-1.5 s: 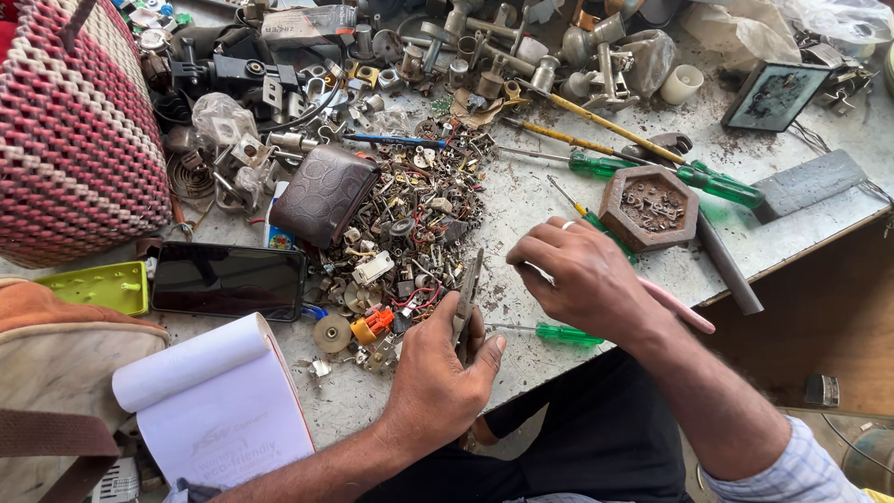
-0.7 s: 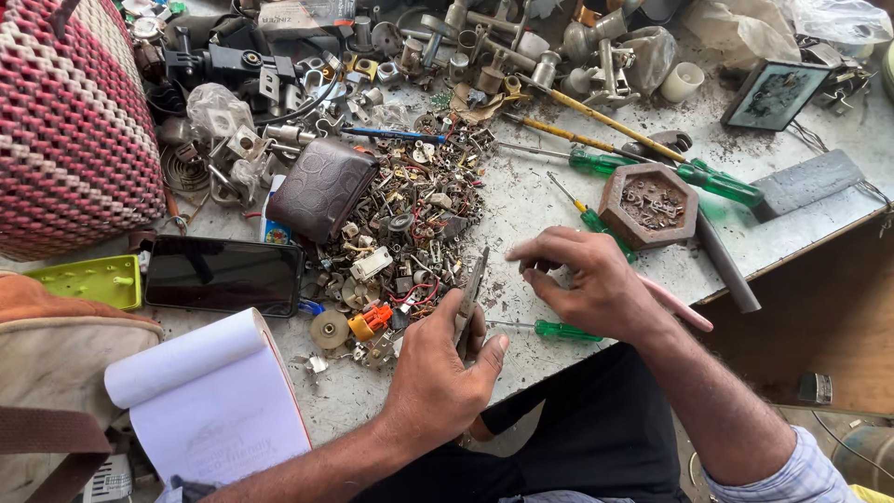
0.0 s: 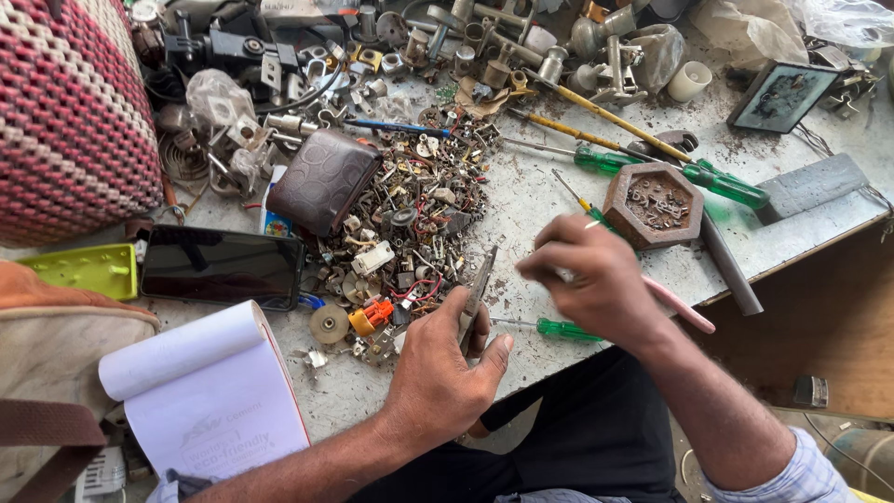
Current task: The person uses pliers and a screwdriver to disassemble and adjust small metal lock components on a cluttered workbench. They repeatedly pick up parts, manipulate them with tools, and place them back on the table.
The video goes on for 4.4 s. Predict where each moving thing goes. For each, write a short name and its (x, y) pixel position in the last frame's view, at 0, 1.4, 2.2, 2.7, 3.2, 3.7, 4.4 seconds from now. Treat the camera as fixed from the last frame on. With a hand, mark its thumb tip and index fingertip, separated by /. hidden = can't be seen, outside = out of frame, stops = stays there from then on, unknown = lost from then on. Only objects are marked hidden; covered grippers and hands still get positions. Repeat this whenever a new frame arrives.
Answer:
tiny brass lock component: hidden hidden hidden (534, 267) (538, 275) (527, 274) (509, 272)
right hand: (530, 272)/(521, 266) (540, 271)/(523, 260) (518, 281)/(514, 270) (543, 276)/(535, 265) (544, 278)/(536, 268) (541, 276)/(539, 256) (516, 290)/(514, 275)

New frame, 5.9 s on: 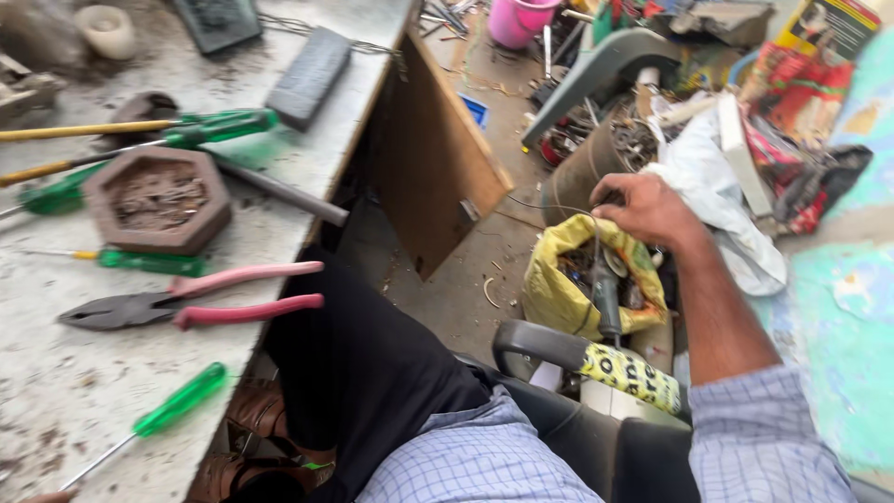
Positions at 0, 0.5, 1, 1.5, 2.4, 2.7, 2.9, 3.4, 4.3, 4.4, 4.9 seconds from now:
small green-handled screwdriver: (145, 426) (145, 426) (145, 426) (145, 426) (145, 426) (145, 426) (145, 426) (145, 426) (145, 426) (145, 426) (189, 458)
tiny brass lock component: hidden hidden hidden hidden (45, 478) (36, 486) (35, 479) (44, 472) (76, 483) (80, 480) outside
left hand: (169, 465)/(173, 433) (176, 460)/(187, 421) outside/(148, 495) outside outside outside outside outside outside outside outside
right hand: (597, 214)/(598, 203) (533, 194)/(537, 166) (196, 396)/(171, 397) (138, 429)/(106, 439) (54, 498)/(13, 495) outside (31, 499)/outside (39, 494)/(9, 494) (85, 481)/(59, 492) (89, 479)/(63, 490) (193, 482)/(159, 464)

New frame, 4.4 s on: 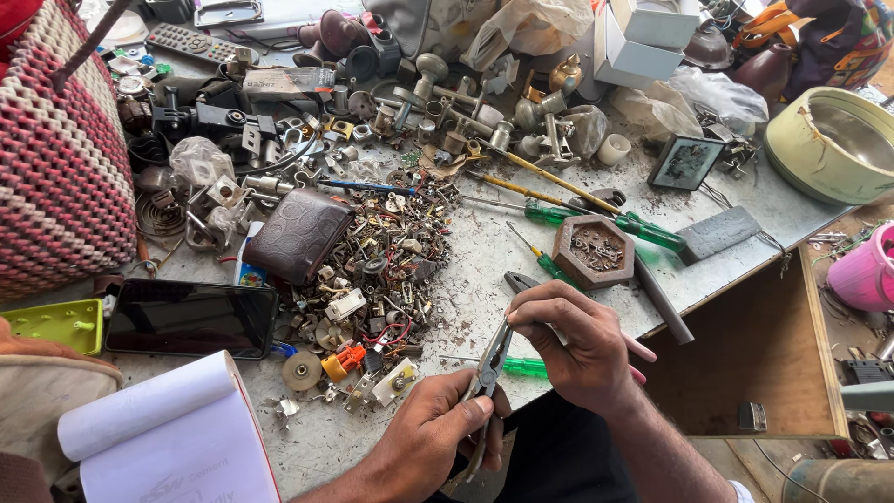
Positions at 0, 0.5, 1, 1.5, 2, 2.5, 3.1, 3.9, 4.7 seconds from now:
grey needle-nose pliers: (486, 380) (446, 351) (463, 377) (465, 380) (469, 384) (469, 391) (462, 384) (456, 382) (455, 377)
small green-handled screwdriver: (511, 365) (505, 362) (562, 346) (564, 347) (567, 348) (566, 347) (551, 342) (536, 346) (537, 329)
tiny brass lock component: (507, 321) (462, 291) (486, 320) (489, 323) (497, 329) (503, 339) (490, 333) (481, 330) (475, 322)
left hand: (486, 402)/(500, 417) (461, 376)/(457, 392) (506, 428)/(467, 427) (508, 433)/(462, 427) (504, 444)/(466, 432) (501, 451)/(465, 434) (495, 444)/(459, 431) (492, 436)/(455, 426) (488, 424)/(458, 422)
right hand: (516, 326)/(516, 320) (502, 378)/(502, 349) (565, 361)/(565, 340) (567, 360)/(564, 337) (578, 368)/(571, 341) (585, 376)/(562, 344) (569, 370)/(550, 343) (565, 366)/(534, 338) (533, 334)/(525, 323)

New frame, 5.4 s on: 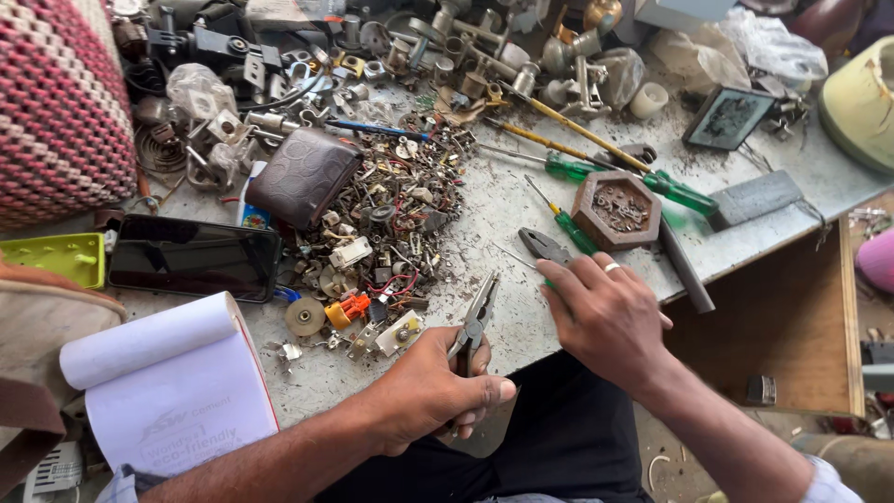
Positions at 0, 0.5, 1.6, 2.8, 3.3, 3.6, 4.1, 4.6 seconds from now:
small green-handled screwdriver: (545, 277) (525, 284) stops
tiny brass lock component: (494, 275) (499, 282) (508, 291) hidden hidden (516, 309) (521, 309) hidden
left hand: (510, 388)/(471, 377) (509, 382)/(476, 383) (491, 353)/(477, 364) stops
right hand: (541, 287)/(539, 262) (503, 292)/(508, 279) (520, 297)/(507, 290) (526, 313)/(515, 303) (525, 325)/(518, 313) (524, 323)/(514, 305) (526, 316)/(525, 306) (525, 317)/(521, 307)

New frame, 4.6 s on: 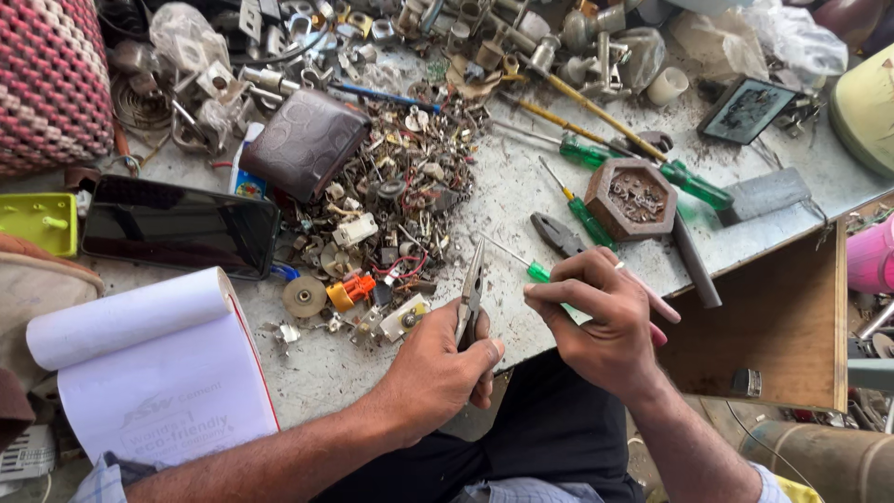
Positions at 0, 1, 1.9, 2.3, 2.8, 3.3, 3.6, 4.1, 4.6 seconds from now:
grey needle-nose pliers: (468, 306) (469, 298) (451, 296) (449, 294) (448, 293) (445, 290) (448, 292) stops
left hand: (500, 342)/(486, 350) (497, 344)/(483, 353) (507, 342)/(472, 338) (502, 337)/(470, 334) (504, 337)/(474, 331) (499, 338)/(468, 330) (504, 342)/(473, 333) (500, 341)/(468, 334) (495, 340)/(465, 327)
right hand: (532, 301)/(530, 291) (547, 298)/(549, 296) (527, 348)/(519, 333) (524, 344)/(519, 331) (521, 343)/(519, 332) (512, 347)/(519, 331) (512, 351)/(516, 338) (561, 335)/(569, 329) (770, 133)/(777, 123)

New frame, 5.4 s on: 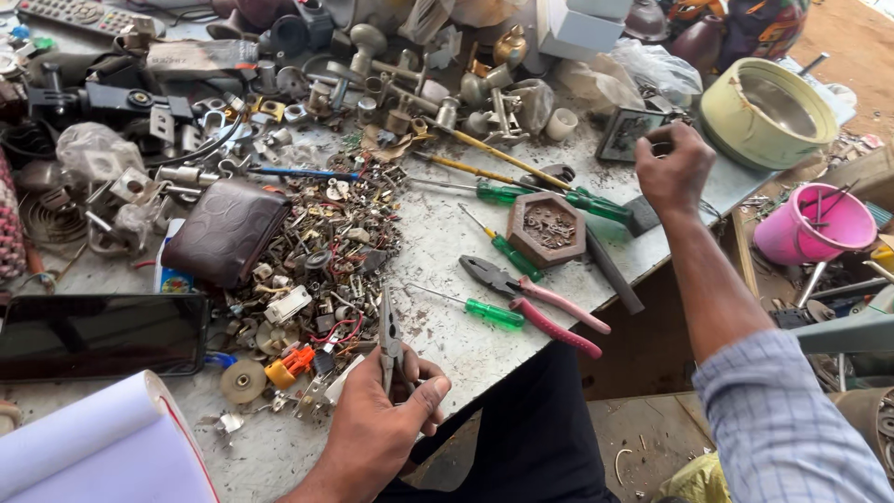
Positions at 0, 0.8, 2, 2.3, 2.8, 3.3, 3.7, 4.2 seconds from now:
grey needle-nose pliers: (390, 349) (372, 344) (373, 343) (375, 341) (375, 343) stops
small green-handled screwdriver: (474, 306) (474, 306) (474, 306) (474, 306) (474, 306) (497, 325) (511, 376) (510, 377)
tiny brass lock component: hidden (450, 372) (443, 377) (439, 374) (425, 369) (422, 369) (431, 369) (432, 370)
left hand: (439, 382)/(415, 381) (438, 375)/(405, 384) (434, 375)/(406, 375) (432, 375)/(411, 375) (419, 370)/(426, 364) (416, 366)/(421, 364) (422, 369)/(425, 363) (426, 370)/(429, 367)
right hand: (640, 137)/(645, 137) (457, 384)/(456, 369) (459, 386)/(458, 368) (507, 305)/(506, 294) (471, 308)/(473, 289) (493, 337)/(494, 317) (529, 397)/(506, 378) (520, 392)/(499, 377)

